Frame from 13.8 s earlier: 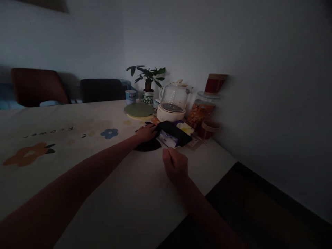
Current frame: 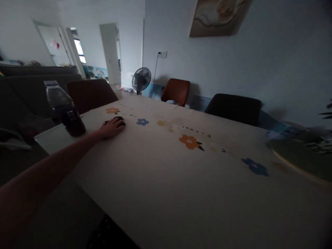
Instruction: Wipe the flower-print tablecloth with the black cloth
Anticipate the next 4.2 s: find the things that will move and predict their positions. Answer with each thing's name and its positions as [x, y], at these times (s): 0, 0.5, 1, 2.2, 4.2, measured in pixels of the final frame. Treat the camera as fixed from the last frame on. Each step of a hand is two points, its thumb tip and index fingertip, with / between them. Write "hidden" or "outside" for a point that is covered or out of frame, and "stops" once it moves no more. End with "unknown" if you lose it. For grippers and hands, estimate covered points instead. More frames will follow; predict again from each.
black cloth: [115, 123] [116, 116] [179, 132] [303, 185] hidden
left hand: [123, 126]/[123, 121] [125, 117]/[123, 114] [188, 141]/[186, 134] outside unknown

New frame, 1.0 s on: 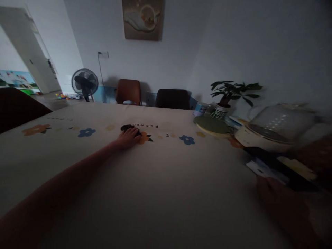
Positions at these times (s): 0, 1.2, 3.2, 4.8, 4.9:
black cloth: [130, 130] [210, 140] hidden [99, 118] [114, 119]
left hand: [139, 136]/[139, 130] [229, 152]/[223, 145] unknown
right hand: [257, 178]/[259, 188] [255, 180]/[259, 191] [276, 181]/[272, 190] unknown

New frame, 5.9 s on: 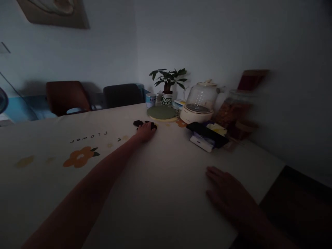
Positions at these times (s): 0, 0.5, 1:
black cloth: [144, 125] [165, 128] [181, 143]
left hand: [155, 129]/[152, 124] [176, 132]/[173, 130] [192, 151]/[190, 146]

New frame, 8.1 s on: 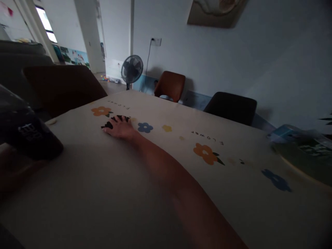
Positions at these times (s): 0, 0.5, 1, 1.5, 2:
black cloth: [115, 123] [105, 149] [144, 234] outside [70, 207]
right hand: [102, 130]/[109, 121] [89, 163]/[95, 144] outside/[126, 232] outside outside/[54, 204]

